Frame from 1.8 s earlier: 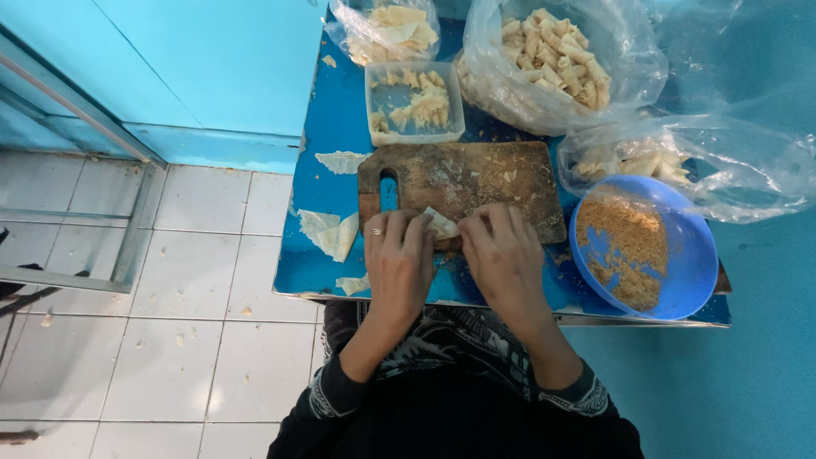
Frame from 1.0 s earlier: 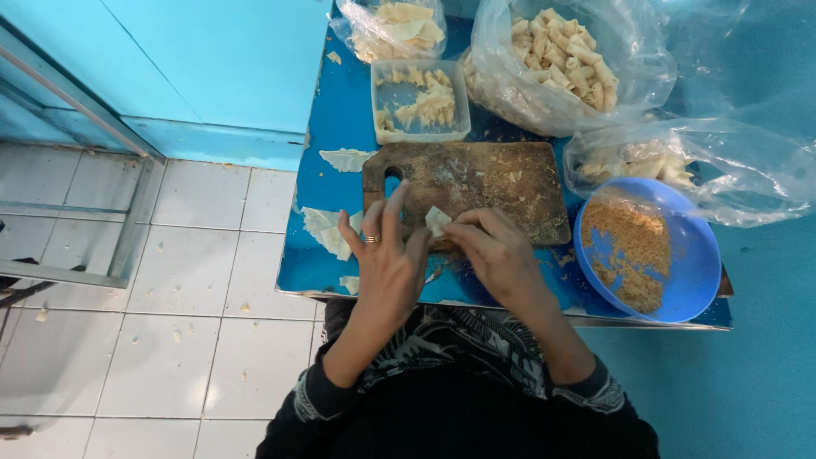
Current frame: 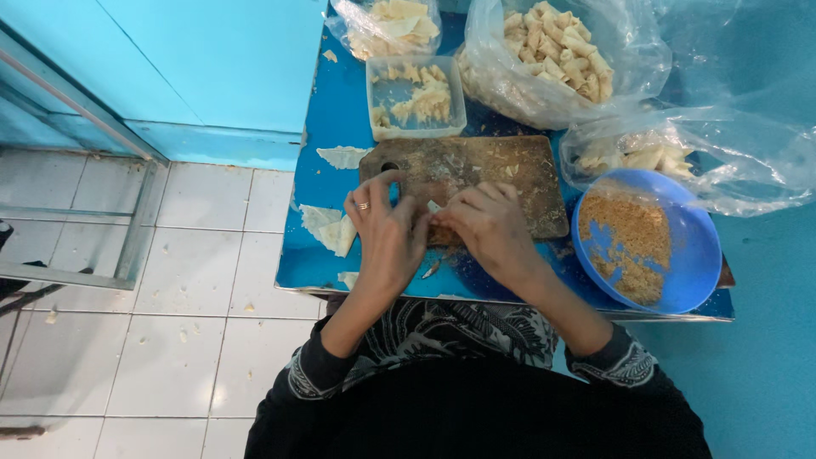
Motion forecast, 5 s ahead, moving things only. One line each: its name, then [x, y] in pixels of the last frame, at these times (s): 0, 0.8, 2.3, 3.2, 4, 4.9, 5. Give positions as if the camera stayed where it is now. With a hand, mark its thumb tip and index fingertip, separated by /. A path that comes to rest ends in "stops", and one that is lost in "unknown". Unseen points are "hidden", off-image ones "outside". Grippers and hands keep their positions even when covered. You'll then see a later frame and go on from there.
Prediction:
small filled pastry roll: [433, 209] [433, 203] [438, 230] [441, 226] hidden hidden hidden
thin pastry wrapper: [324, 226] [324, 226] [324, 226] [324, 226] [332, 228] [379, 212] [397, 201]
left hand: [424, 218]/[419, 210] [419, 209]/[419, 204] [428, 233]/[424, 222] [427, 234]/[423, 226] [319, 217]/[312, 199] [360, 212]/[355, 201] [368, 212]/[366, 203]
right hand: [442, 225]/[443, 218] [442, 210]/[445, 200] [454, 230]/[439, 219] [447, 232]/[451, 194] [582, 96]/[588, 79] [383, 215]/[376, 175] [410, 200]/[402, 163]

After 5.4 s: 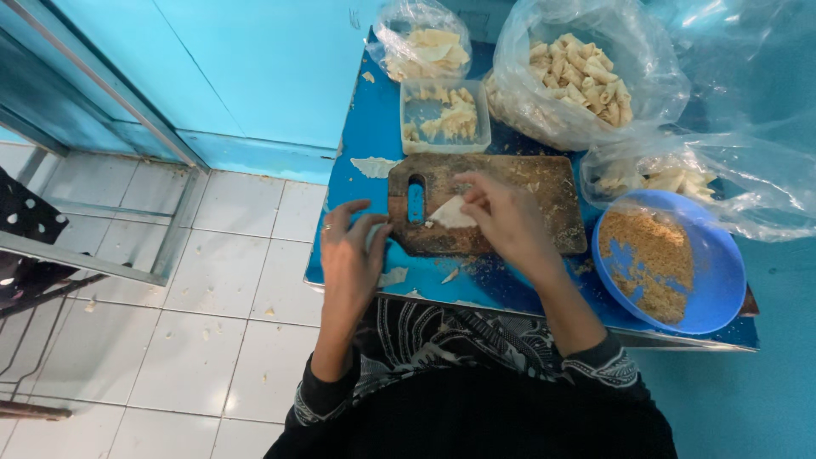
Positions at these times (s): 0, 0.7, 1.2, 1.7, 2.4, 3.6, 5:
thin pastry wrapper piece: hidden [371, 236] [393, 224] [450, 244] [463, 235] [470, 235] hidden
left hand: [385, 229]/[382, 219] [361, 232]/[351, 223] [385, 225]/[384, 221] [441, 241]/[429, 229] [445, 237]/[447, 223] [449, 252]/[462, 224] [455, 272]/[446, 236]
right hand: [463, 207]/[457, 177] [441, 212]/[440, 191] [426, 237]/[414, 210] [466, 237]/[471, 228] [473, 226]/[478, 203] [477, 207]/[481, 178] [417, 226]/[424, 220]

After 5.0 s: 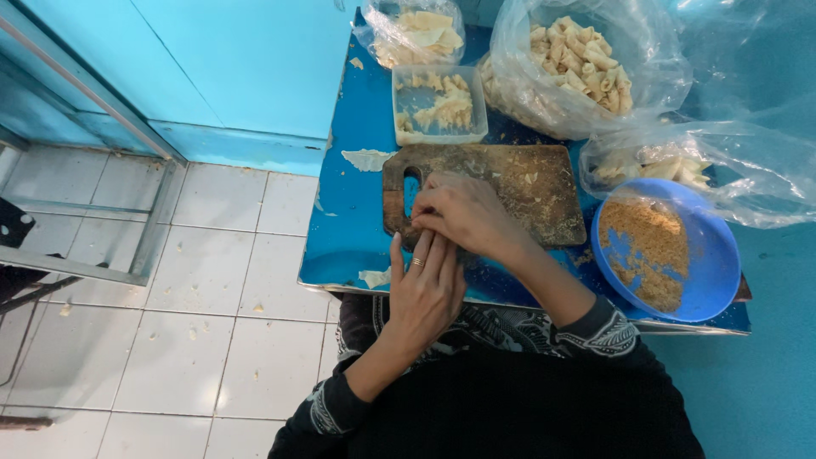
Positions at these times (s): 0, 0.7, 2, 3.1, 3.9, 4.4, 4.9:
left hand: [457, 269]/[448, 233] [476, 267]/[459, 223] [477, 268]/[460, 224] [477, 269]/[464, 228] [477, 270]/[464, 228] [477, 255]/[468, 232] [456, 236]/[465, 224]
right hand: [416, 223]/[423, 216] [454, 197]/[451, 190] [445, 150]/[452, 143] [475, 143]/[468, 131] [468, 234]/[444, 204] [645, 232]/[636, 196] [682, 271]/[688, 251]

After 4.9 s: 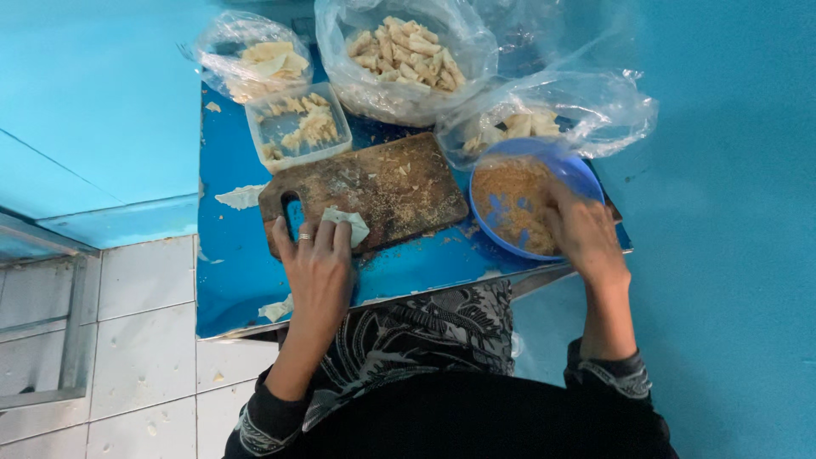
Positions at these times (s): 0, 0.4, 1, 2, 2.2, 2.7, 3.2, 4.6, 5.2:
thin pastry wrapper: [345, 227] [344, 228] [331, 231] [341, 225] [336, 226] [341, 220] [337, 219] [341, 220] [331, 215]
left hand: [336, 242]/[340, 229] [332, 238]/[322, 233] [318, 250]/[308, 249] [322, 246]/[316, 241] [321, 240]/[310, 227] [325, 231]/[315, 213] [328, 231]/[317, 212] [327, 232]/[318, 225] [327, 231]/[320, 227]
right hand: [548, 211]/[547, 192] [532, 219]/[536, 205] [334, 236]/[333, 224] [355, 227]/[361, 215] [351, 227]/[357, 218] [365, 226]/[349, 196] [347, 217]/[332, 184] [358, 218]/[351, 191] [345, 230]/[337, 218]

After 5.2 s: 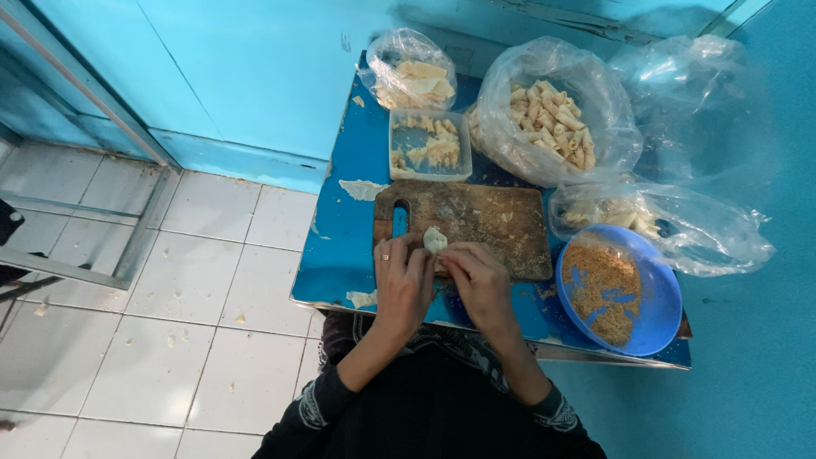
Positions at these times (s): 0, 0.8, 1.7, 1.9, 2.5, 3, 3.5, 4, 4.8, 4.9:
thin pastry wrapper: [435, 242] [433, 238] [433, 238] [432, 237] [428, 236] [433, 225] [447, 248] [447, 234] [444, 269] [443, 269]
left hand: [433, 259]/[428, 254] [431, 259]/[424, 252] [428, 250]/[424, 244] [428, 248]/[421, 242] [411, 238]/[411, 227] [381, 237]/[376, 227] [412, 251]/[404, 223] [414, 255]/[409, 233] [447, 281]/[450, 268] [450, 282]/[451, 268]
right hand: [446, 262]/[443, 249] [437, 255]/[446, 251] [440, 254]/[446, 249] [440, 248]/[448, 245] [439, 232]/[444, 231] [440, 198]/[451, 197] [446, 235]/[443, 230] [456, 234]/[451, 225] [461, 282]/[459, 257] [458, 280]/[462, 255]

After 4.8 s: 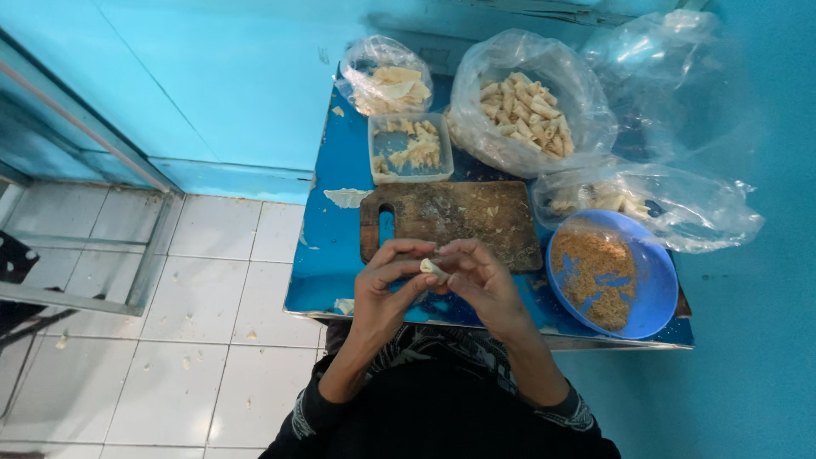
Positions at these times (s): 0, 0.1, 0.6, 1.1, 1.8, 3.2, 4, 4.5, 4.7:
large plastic bag of pastry rolls: [529, 108] [529, 108] [529, 108] [529, 108] [530, 72] [541, 96] stops
stack of pastry wrappers: hidden hidden hidden hidden hidden hidden [595, 200] [445, 279] [350, 268]
left hand: [433, 279]/[435, 266] [437, 281]/[437, 266] [408, 276]/[401, 244] [465, 180]/[475, 119] [515, 10]/[508, 17] [466, 170]/[483, 129] [377, 257]/[385, 230] [327, 262]/[328, 243] [311, 271]/[305, 255]
right hand: [449, 280]/[445, 254] [446, 277]/[448, 253] [552, 116]/[551, 95] [539, 174]/[550, 142] [578, 56]/[570, 48] [617, 200]/[616, 182] [601, 195]/[591, 188] [462, 290]/[450, 266] [366, 287]/[366, 266]

